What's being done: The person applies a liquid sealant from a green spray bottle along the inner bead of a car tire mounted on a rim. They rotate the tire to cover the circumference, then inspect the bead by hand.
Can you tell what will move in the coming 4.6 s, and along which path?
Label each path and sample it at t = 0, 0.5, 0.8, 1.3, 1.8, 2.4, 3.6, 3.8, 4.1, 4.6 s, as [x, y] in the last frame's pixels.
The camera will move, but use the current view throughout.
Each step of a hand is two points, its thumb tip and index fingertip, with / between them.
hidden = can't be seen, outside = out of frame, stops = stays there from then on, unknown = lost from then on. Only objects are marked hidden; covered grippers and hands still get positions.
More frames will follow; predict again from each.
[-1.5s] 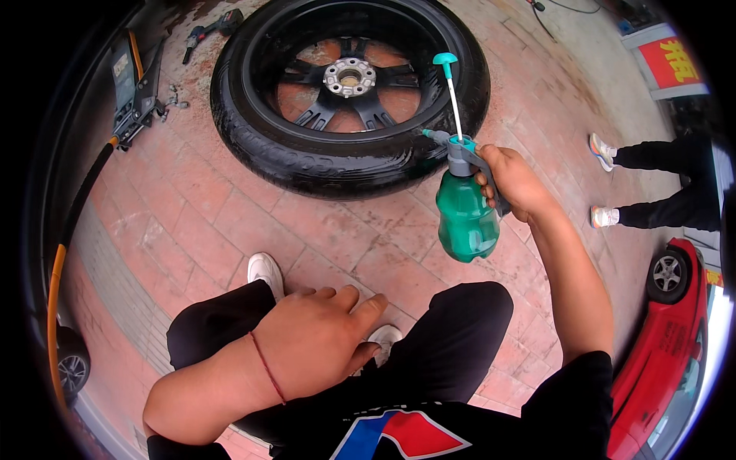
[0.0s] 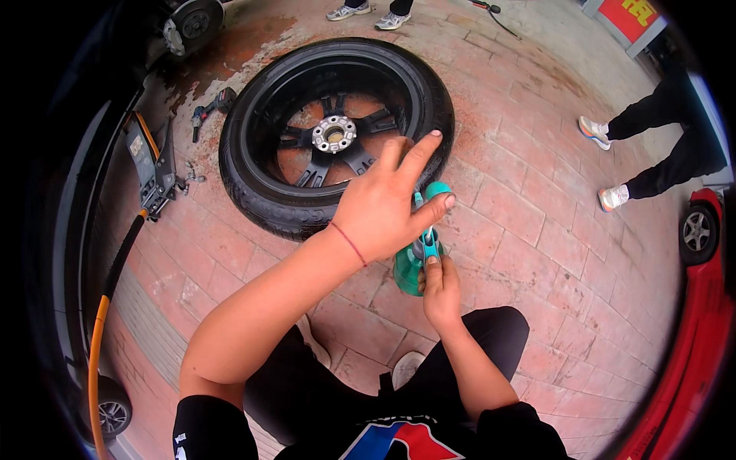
green pump spray bottle: [417, 259] [411, 290] [411, 294] [342, 316] [315, 306] [255, 278] [388, 316] [399, 310] [390, 310] [418, 305]
left hand: [444, 194]/[431, 139] [400, 288]/[389, 281] [363, 276]/[357, 269] [308, 283]/[297, 275] [309, 312]/[284, 276] [218, 363]/[194, 327] [300, 385]/[298, 354] [315, 387]/[319, 365] [328, 371]/[330, 349] [334, 357]/[333, 338]
right hand: [432, 257]/[427, 267] [395, 307]/[400, 301] [392, 311]/[399, 307] [341, 322]/[347, 321] [324, 300]/[326, 306] [253, 249]/[255, 259] [396, 299]/[401, 311] [426, 307]/[421, 313] [406, 299]/[405, 310] [430, 284]/[426, 296]

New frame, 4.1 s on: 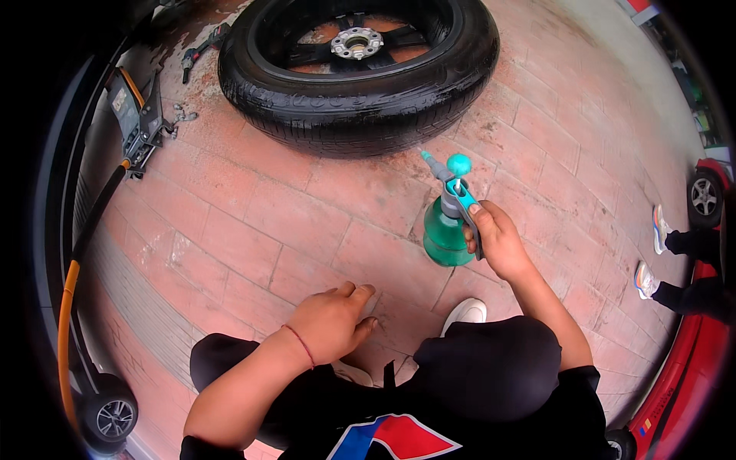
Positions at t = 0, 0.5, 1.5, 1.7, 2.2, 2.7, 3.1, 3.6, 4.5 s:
green pump spray bottle: [450, 224] [480, 220] [486, 230] [503, 206] [552, 144] [551, 151] [546, 142] [558, 127] [552, 89]
left hand: [371, 322]/[370, 291] [373, 303]/[368, 277] [384, 125]/[385, 78] [384, 131]/[385, 76] [382, 142]/[373, 85] [400, 104]/[389, 69] [452, 76]/[442, 49] [451, 78]/[442, 50] [468, 98]/[451, 66]
right hand: [472, 206]/[467, 224] [495, 190]/[486, 209] [494, 181]/[485, 204] [515, 166]/[502, 182] [562, 122]/[551, 140] [554, 114]/[546, 131] [553, 106]/[544, 127] [565, 98]/[553, 120] [571, 77]/[570, 94]

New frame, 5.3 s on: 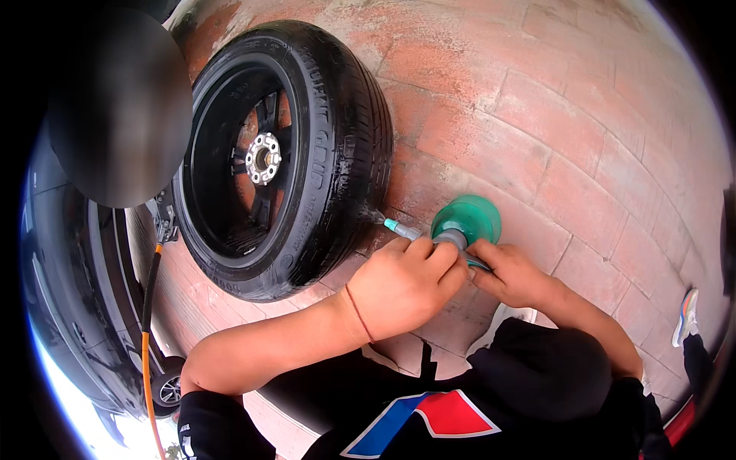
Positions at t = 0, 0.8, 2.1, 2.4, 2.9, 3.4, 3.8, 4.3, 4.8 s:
green pump spray bottle: [462, 227] [536, 223] [529, 126] [513, 97] [483, 84] [464, 28] [508, 52] [515, 60] [482, 49]
left hand: [435, 285]/[454, 258] [404, 199]/[422, 191] [422, 75]/[435, 61] outside [406, 314]/[409, 307] [401, 323]/[397, 312] [433, 385]/[425, 374] [439, 378]/[431, 364] [400, 291]/[394, 271]
right hand: [467, 272]/[472, 256] [508, 253]/[519, 250] [503, 146]/[507, 151] [509, 94]/[512, 107] [492, 80]/[504, 96] [471, 25]/[483, 42] [461, 34]/[485, 49] [462, 19]/[477, 43] [471, 19]/[486, 45]

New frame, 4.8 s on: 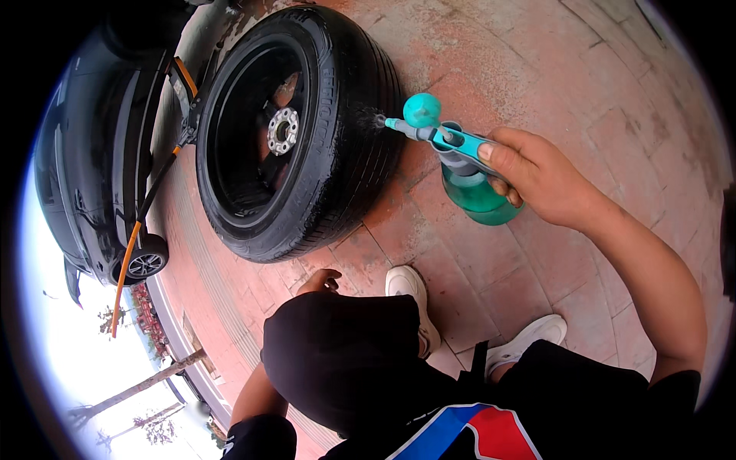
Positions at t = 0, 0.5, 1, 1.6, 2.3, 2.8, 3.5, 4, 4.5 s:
green pump spray bottle: [475, 184] [481, 89] [475, 68] [511, 32] [493, 28] [502, 9] outside outside outside
left hand: [337, 297]/[341, 279] [279, 226]/[286, 201] [394, 208]/[407, 184] [438, 176]/[437, 161] outside outside outside outside outside
right hand: [483, 148]/[491, 174] [474, 45]/[497, 71] [475, 41]/[493, 59] [504, 28]/[520, 39] [498, 43]/[502, 44] [522, 54]/[523, 55] outside outside outside

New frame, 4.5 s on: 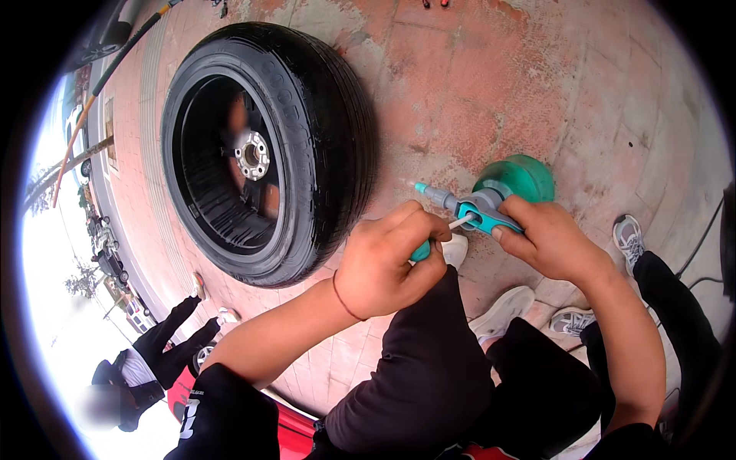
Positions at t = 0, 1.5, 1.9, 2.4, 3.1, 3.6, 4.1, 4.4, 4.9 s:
green pump spray bottle: [506, 190] [484, 11] outside outside outside outside outside outside outside
left hand: [428, 242]/[437, 234] [458, 174]/[474, 118] [447, 66]/[456, 46] outside outside outside/[224, 10] [351, 29]/[302, 42] [365, 30]/[329, 43] [361, 12]/[338, 27]
right hand: [494, 237]/[508, 223] [511, 82]/[513, 62] [505, 52]/[507, 44] outside outside outside outside outside outside

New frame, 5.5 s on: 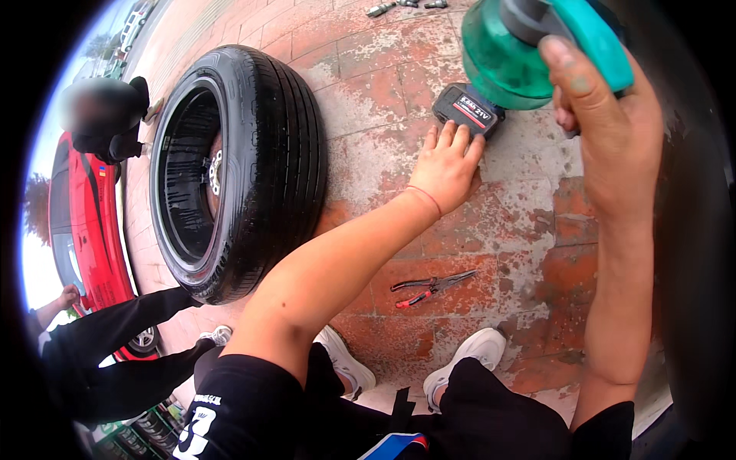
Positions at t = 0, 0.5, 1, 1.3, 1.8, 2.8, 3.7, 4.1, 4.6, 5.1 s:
green pump spray bottle: [523, 48] [588, 113] [454, 166] [390, 229] [400, 233] [366, 273] [382, 187] [362, 117] [361, 61] [379, 32]
blue and black cordless impact wrench: [471, 106] [535, 82] [590, 185] stops
left hand: [475, 174]/[471, 135] [538, 169]/[509, 117] [428, 332]/[436, 302] [330, 342]/[337, 295] [401, 307]/[416, 266] [356, 414]/[370, 382] [353, 399]/[369, 372] [322, 333]/[332, 296] [264, 220]/[272, 216] [235, 212]/[244, 222]
right hand: [541, 51]/[546, 62] [677, 111]/[652, 107] [456, 203]/[478, 184] [405, 301]/[416, 273] [429, 287]/[440, 258] [336, 260]/[369, 262] [353, 135]/[379, 153] [339, 78]/[370, 97] [317, 46]/[350, 57] [324, 22]/[360, 32]

